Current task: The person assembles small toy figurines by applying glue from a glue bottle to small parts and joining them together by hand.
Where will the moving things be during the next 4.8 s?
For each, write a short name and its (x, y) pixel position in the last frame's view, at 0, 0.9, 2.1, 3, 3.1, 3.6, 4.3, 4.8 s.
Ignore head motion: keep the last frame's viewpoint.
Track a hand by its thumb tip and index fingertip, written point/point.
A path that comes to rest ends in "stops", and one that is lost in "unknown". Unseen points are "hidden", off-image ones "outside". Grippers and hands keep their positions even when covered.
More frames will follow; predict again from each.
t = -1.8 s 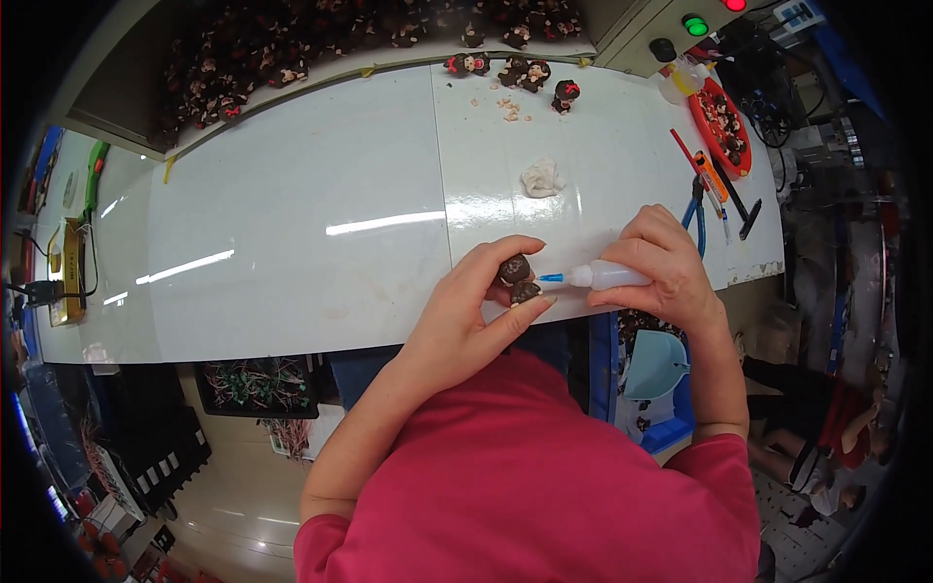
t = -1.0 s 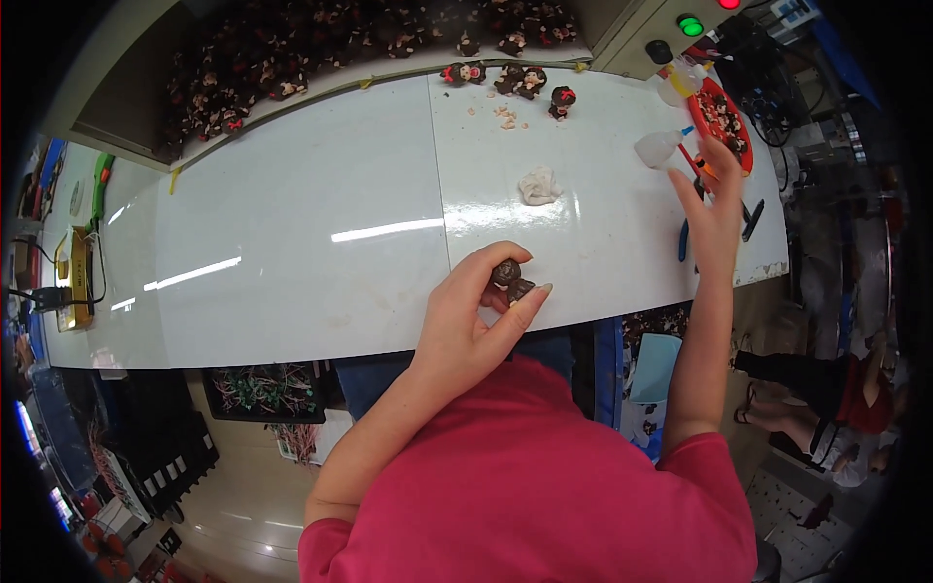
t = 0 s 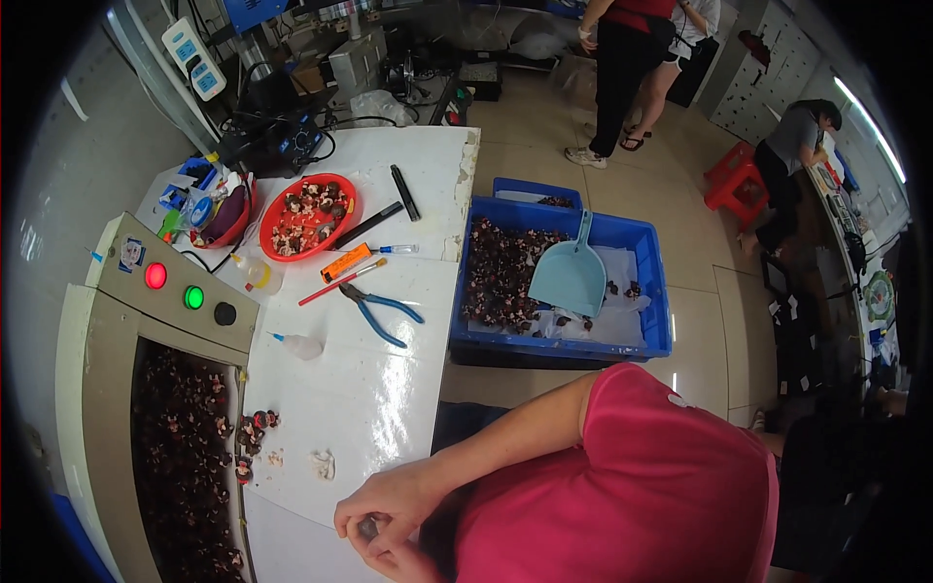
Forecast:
brown toy figurine: (367, 529) (370, 529) (373, 528) (374, 523) (374, 524) (374, 526) (384, 525) (388, 522)
left hand: (382, 521)/(364, 511) (375, 526)/(354, 512) (382, 522)/(358, 512) (379, 521)/(359, 507) (379, 520)/(359, 508) (374, 523)/(358, 508) (395, 519)/(377, 511) (406, 515)/(378, 504)

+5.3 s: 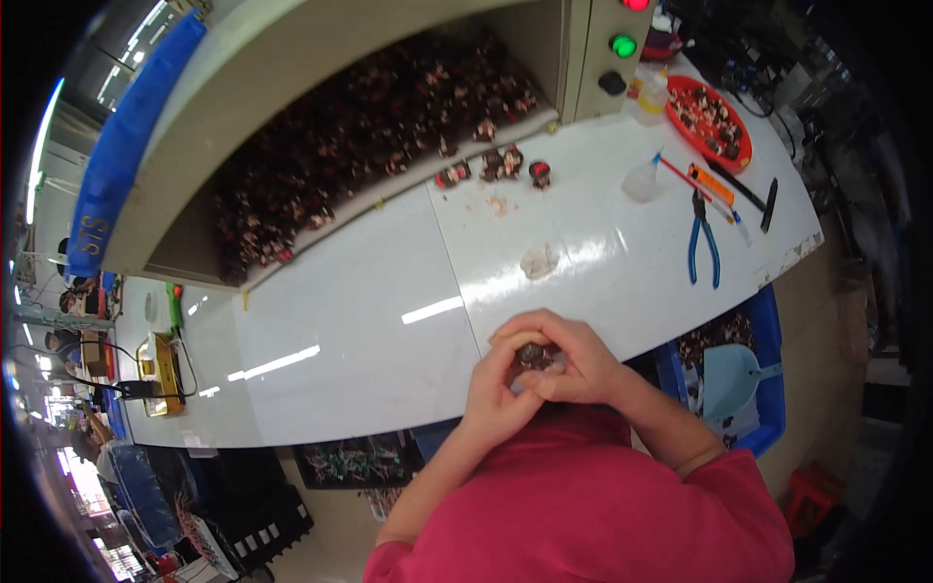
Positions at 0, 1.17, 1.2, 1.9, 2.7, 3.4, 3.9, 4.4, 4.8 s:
brown toy figurine: (532, 357) (515, 357) (513, 362) hidden hidden hidden hidden hidden hidden
left hand: (553, 372)/(543, 338) (530, 368)/(526, 335) (524, 365)/(524, 334) (535, 399)/(538, 348) (380, 86)/(362, 79) (349, 119)/(332, 98) (363, 96)/(345, 86) (492, 82)/(487, 58) (516, 81)/(503, 65)
right hand: (523, 383)/(507, 332) (523, 406)/(504, 340) (520, 402)/(502, 345) (668, 392)/(669, 382) (639, 399)/(631, 384) (502, 363)/(496, 349) (489, 369)/(485, 357) (497, 364)/(492, 351) (511, 355)/(505, 341)

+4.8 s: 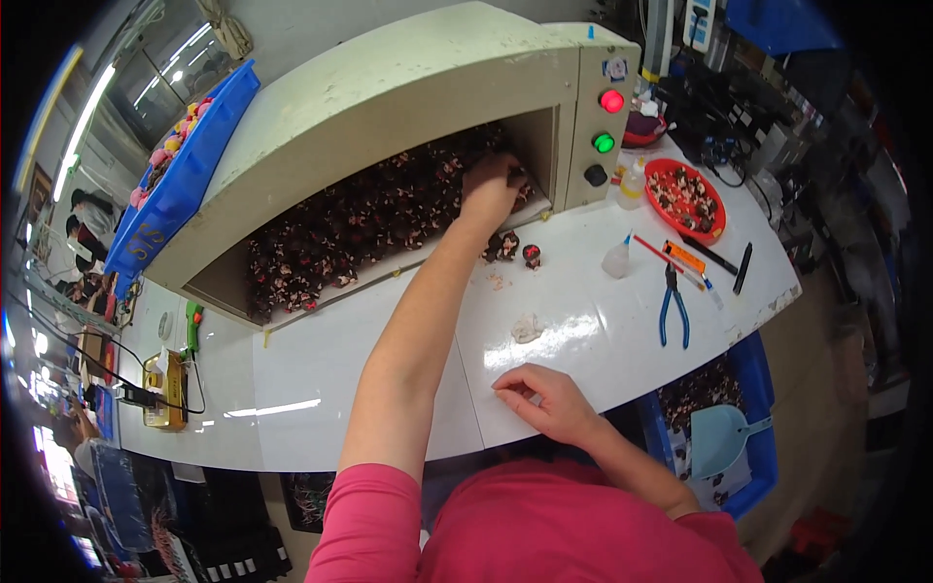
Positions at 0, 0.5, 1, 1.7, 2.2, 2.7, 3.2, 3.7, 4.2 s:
brown toy figurine: (516, 178) (469, 261) (414, 437) (403, 435) (404, 432) (395, 423) (427, 417) (464, 411) (470, 408)
bunch of brown and red toy figurines: (504, 249) (504, 249) (473, 256) (467, 263) (471, 161) hidden hidden hidden hidden
left hand: (523, 180)/(514, 165) (457, 243)/(477, 246) (388, 416)/(414, 413) (387, 418)/(399, 412) (383, 413)/(402, 407) (387, 420)/(387, 403) (424, 423)/(418, 405) (443, 405)/(455, 391) (449, 400)/(467, 392)
right hand: (506, 396)/(501, 386) (515, 391)/(510, 380) (456, 270)/(461, 237) (429, 281)/(434, 262) (434, 176)/(455, 163) (435, 203)/(454, 185) (450, 421)/(443, 388) (464, 436)/(476, 402) (465, 432)/(482, 403)

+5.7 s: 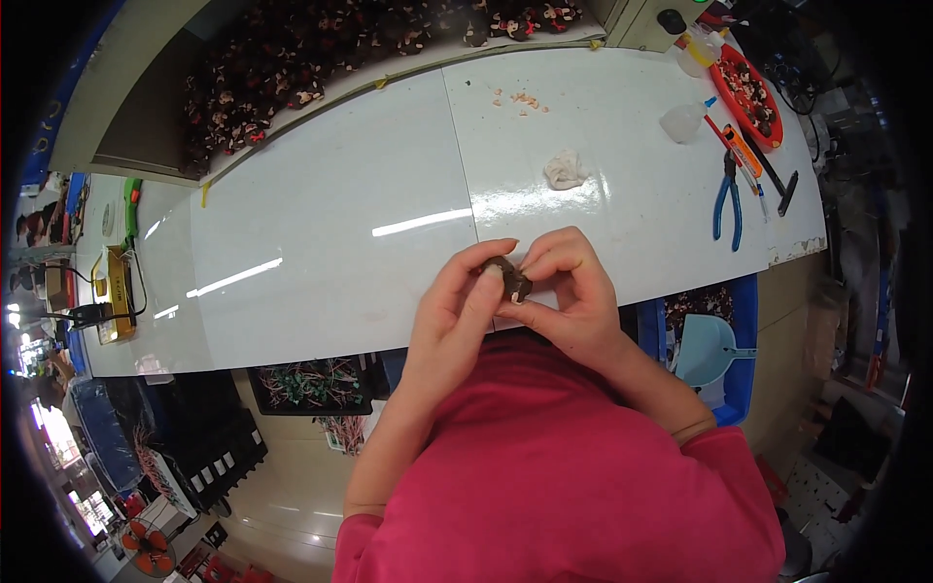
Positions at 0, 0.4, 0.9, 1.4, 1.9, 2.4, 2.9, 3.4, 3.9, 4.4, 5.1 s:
clear glue bottle with blue nozzle: (682, 122) (682, 122) (682, 122) (682, 122) (686, 124) (622, 286) (605, 283) stops
brown toy figurine: (507, 280) (502, 279) (501, 272) (480, 280) (492, 280) (501, 293) stops
left hand: (494, 273)/(508, 248) (520, 287)/(498, 243) (521, 280)/(498, 244) (507, 302)/(480, 233) (517, 299)/(496, 239) (528, 321)/(513, 259) stops
right hand: (503, 310)/(533, 274) (500, 299)/(517, 264) (492, 286)/(509, 256) (667, 238)/(708, 184) (665, 136)/(666, 121) (597, 330)/(612, 273) (584, 324)/(604, 272) (582, 326)/(609, 276) (590, 329)/(617, 278) (584, 330)/(613, 278) (590, 323)/(616, 272)

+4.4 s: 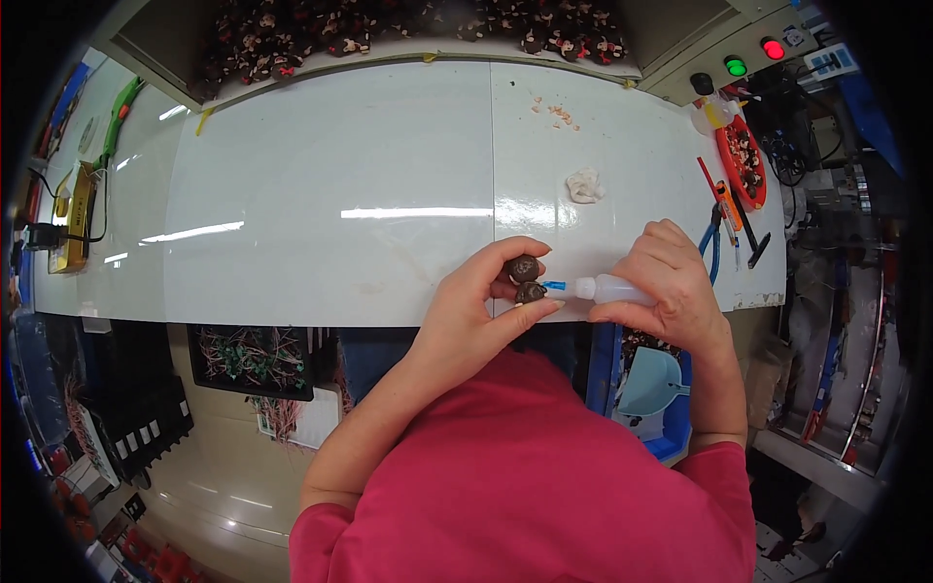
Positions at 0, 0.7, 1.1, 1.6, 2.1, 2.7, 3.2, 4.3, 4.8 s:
clear glue bottle with blue nozzle: (614, 290) (616, 287) (681, 162) (693, 159) stops
brown toy figurine: (526, 278) (526, 277) (532, 275) (546, 277) (545, 289) (546, 276) (572, 286) (567, 283) (568, 280)
left hand: (547, 306)/(542, 253) (546, 304)/(540, 250) (559, 301)/(546, 254) (570, 301)/(554, 257) (564, 308)/(557, 264) (566, 296)/(558, 260) (592, 313)/(579, 275) (587, 309)/(577, 276) (594, 305)/(577, 273)
right hand: (594, 323)/(625, 281) (597, 318)/(626, 278) (672, 168)/(672, 155) (645, 270)/(673, 183) (536, 342)/(531, 246) (539, 316)/(534, 240) (568, 319)/(560, 246) (579, 324)/(556, 242) (578, 318)/(557, 239)

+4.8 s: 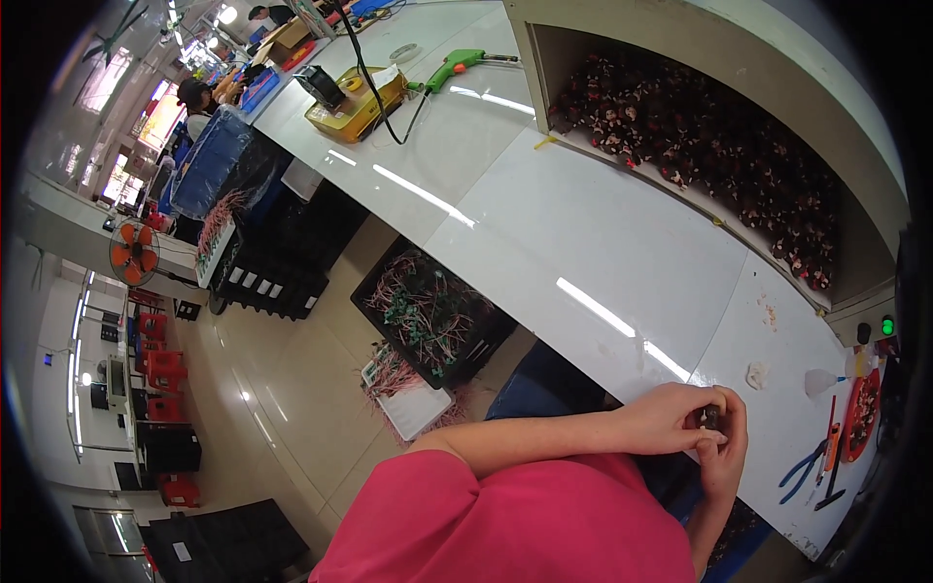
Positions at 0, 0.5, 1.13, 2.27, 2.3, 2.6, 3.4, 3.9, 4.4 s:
brown toy figurine: (709, 417) (713, 419) (717, 419) (696, 407) (692, 406) (695, 410) (673, 413) (644, 407) (645, 406)
left hand: (713, 441)/(716, 417) (716, 440)/(722, 417) (717, 440)/(725, 419) (703, 432)/(713, 405) (697, 428)/(708, 400) (697, 433)/(709, 405) (675, 437)/(690, 407) (645, 434)/(660, 404) (649, 431)/(663, 402)
right hand: (702, 440)/(716, 391) (709, 440)/(722, 391) (711, 442)/(724, 392) (678, 435)/(707, 384) (671, 433)/(703, 379) (674, 435)/(706, 385) (641, 448)/(684, 385) (612, 438)/(657, 380) unknown

